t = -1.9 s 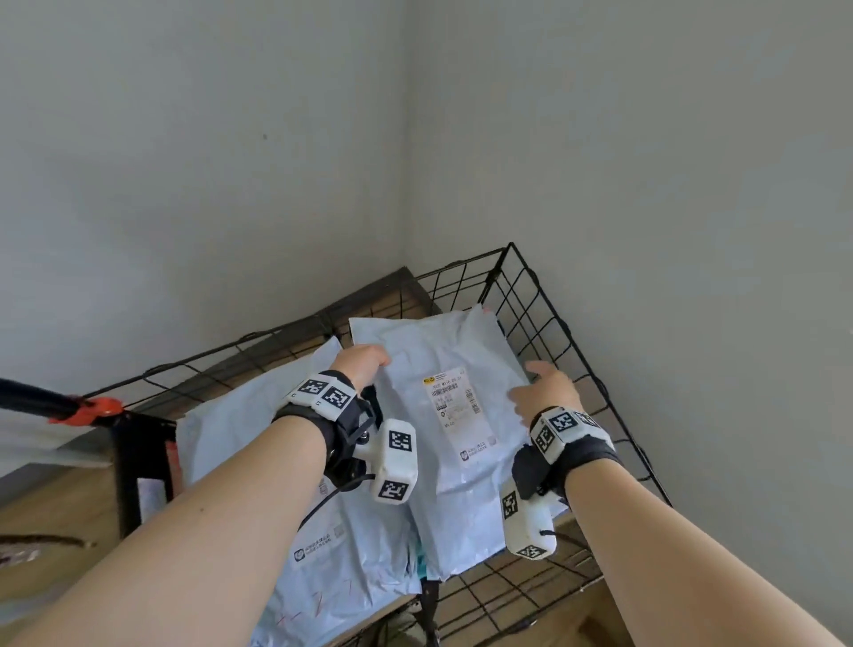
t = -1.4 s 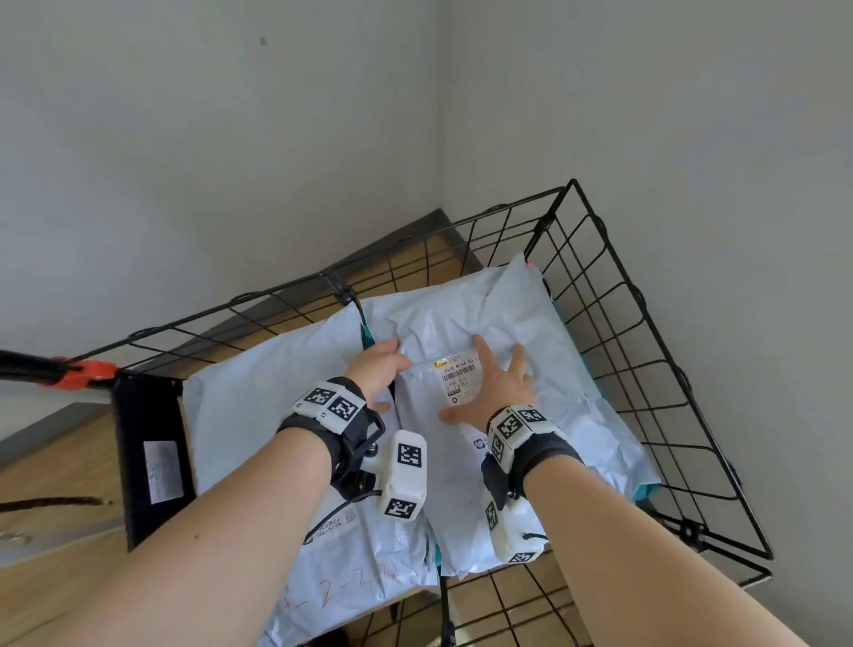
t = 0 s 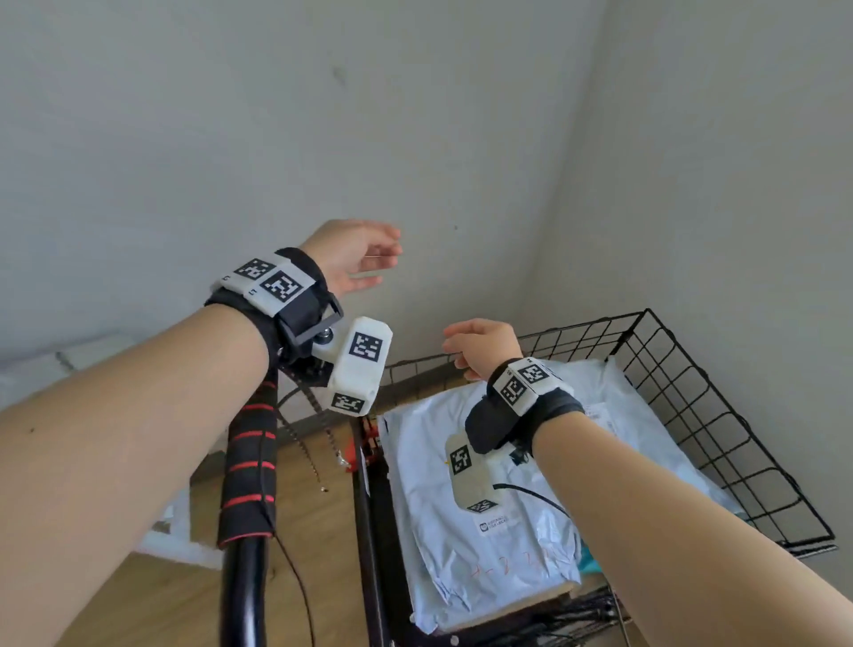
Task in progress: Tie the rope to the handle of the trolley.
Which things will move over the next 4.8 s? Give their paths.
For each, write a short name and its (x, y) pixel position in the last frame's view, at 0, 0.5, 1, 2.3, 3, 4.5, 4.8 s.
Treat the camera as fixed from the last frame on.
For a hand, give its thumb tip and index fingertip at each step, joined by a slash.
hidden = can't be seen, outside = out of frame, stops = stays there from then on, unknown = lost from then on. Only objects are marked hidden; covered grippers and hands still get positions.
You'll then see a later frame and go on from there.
dark red-flecked rope with hooks: (307, 414) (302, 367) (317, 325) (472, 187) (441, 202) (475, 225) (522, 268)
left hand: (391, 242)/(399, 233) (231, 304)/(238, 288) (262, 267)/(282, 274) (446, 116)/(446, 119) (418, 182)/(407, 186) (353, 199)/(376, 192) (461, 239)/(465, 235)
right hand: (448, 345)/(438, 337) (261, 338)/(285, 354) (267, 289)/(282, 307) (484, 225)/(481, 241) (426, 236)/(411, 244) (615, 290)/(601, 276) (605, 294)/(587, 278)

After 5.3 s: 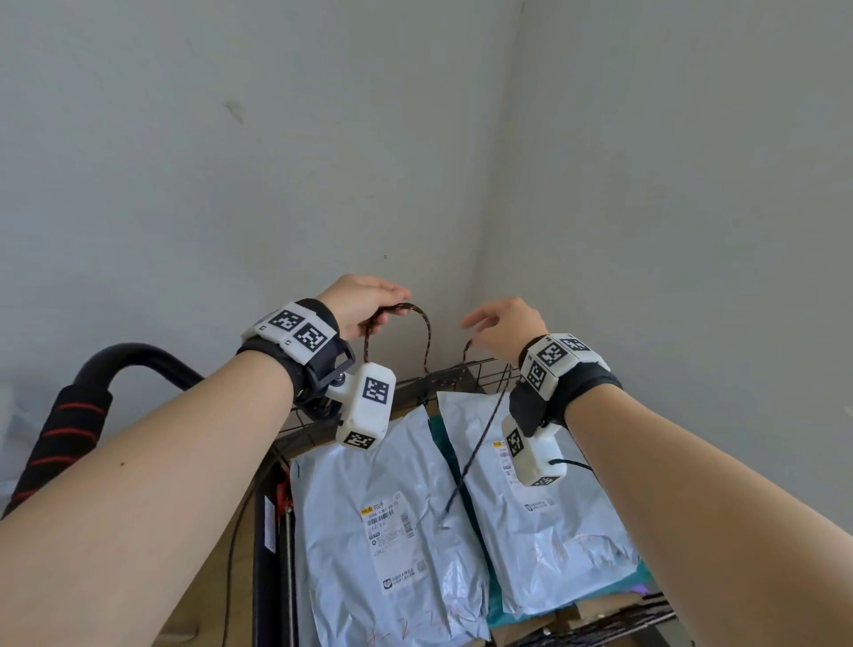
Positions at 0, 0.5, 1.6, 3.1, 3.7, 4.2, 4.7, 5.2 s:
dark red-flecked rope with hooks: (428, 350) (429, 377) (447, 434) (452, 423) (458, 432) (454, 432) (456, 402) (453, 393)
left hand: (403, 295)/(410, 298) (395, 360)/(403, 360) (333, 439)/(344, 431) (340, 431)/(345, 430) (334, 437)/(345, 430) (358, 457)/(336, 428) (357, 440)/(340, 422) (360, 441)/(347, 419)
right hand: (476, 340)/(457, 325) (465, 369)/(450, 371) (375, 423)/(372, 420) (383, 419)/(377, 419) (369, 415)/(362, 412) (368, 411)/(363, 420) (373, 413)/(370, 420) (371, 419)/(362, 418)

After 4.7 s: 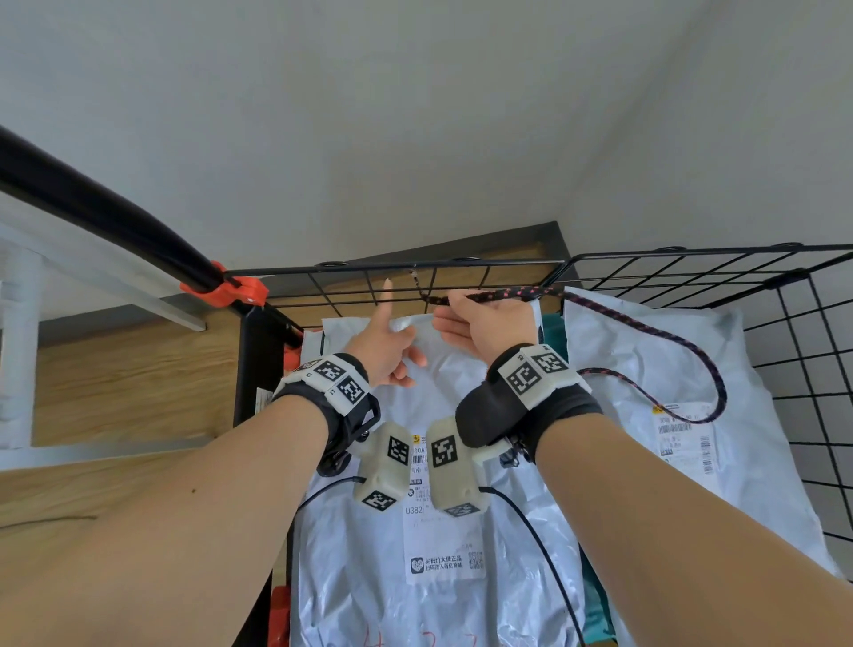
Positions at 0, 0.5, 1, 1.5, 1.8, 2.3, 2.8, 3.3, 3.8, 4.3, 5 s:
dark red-flecked rope with hooks: (620, 317) (620, 300) (616, 311) (596, 306) (581, 300) (528, 294) (484, 322) (468, 362) (445, 359) (431, 384) (428, 369)
left hand: (412, 325)/(388, 287) (416, 329)/(401, 286) (413, 309)/(417, 315) (421, 319)/(417, 328) (408, 329)/(412, 350) (423, 383)/(426, 403) (432, 393)/(432, 407) (472, 494)/(455, 500) (457, 601)/(452, 589) outside/(423, 635) outside
right hand: (450, 296)/(444, 309) (444, 304)/(430, 299) (445, 308)/(436, 302) (426, 363)/(411, 351) (457, 321)/(445, 315) (521, 315)/(519, 269) (524, 347)/(551, 340) (527, 446)/(558, 471) (507, 543)/(524, 565) (425, 565)/(444, 622) (448, 528)/(460, 584)

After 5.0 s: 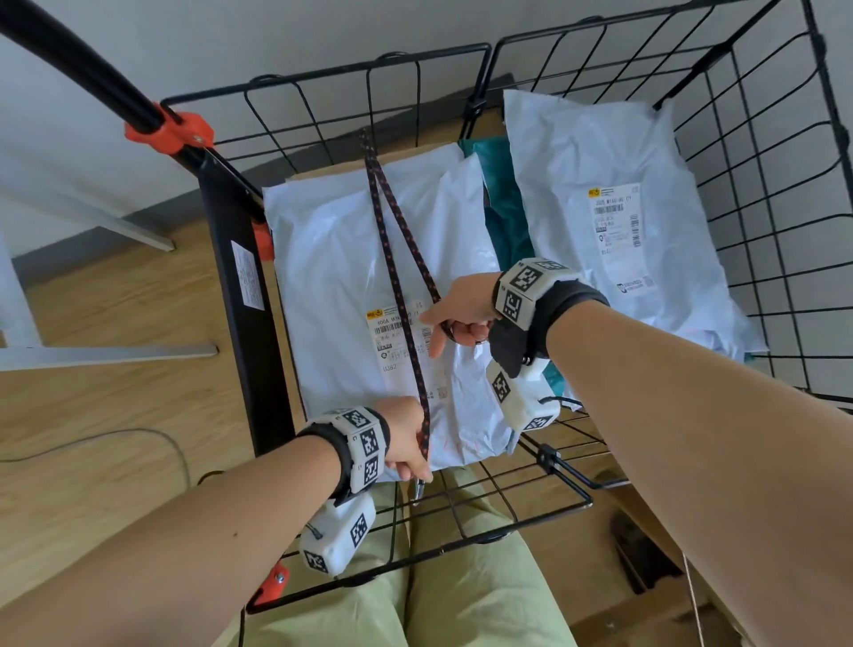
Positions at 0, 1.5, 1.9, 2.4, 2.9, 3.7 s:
white express bag: (617, 240) (617, 240) (617, 240) (617, 240) (617, 240) (616, 265)
dark red-flecked rope with hooks: (380, 187) (407, 155) (453, 153) (461, 166) (461, 166) (436, 163)
left hand: (433, 473)/(413, 467) (536, 303)/(525, 307) (610, 325)/(594, 333) (635, 382)/(631, 380) (643, 393)/(637, 399) (596, 241)/(621, 175)
right hand: (420, 321)/(434, 355) (539, 338)/(547, 361) (629, 340)/(645, 349) (673, 315)/(638, 304) (668, 322)/(640, 321) (702, 273)/(685, 267)

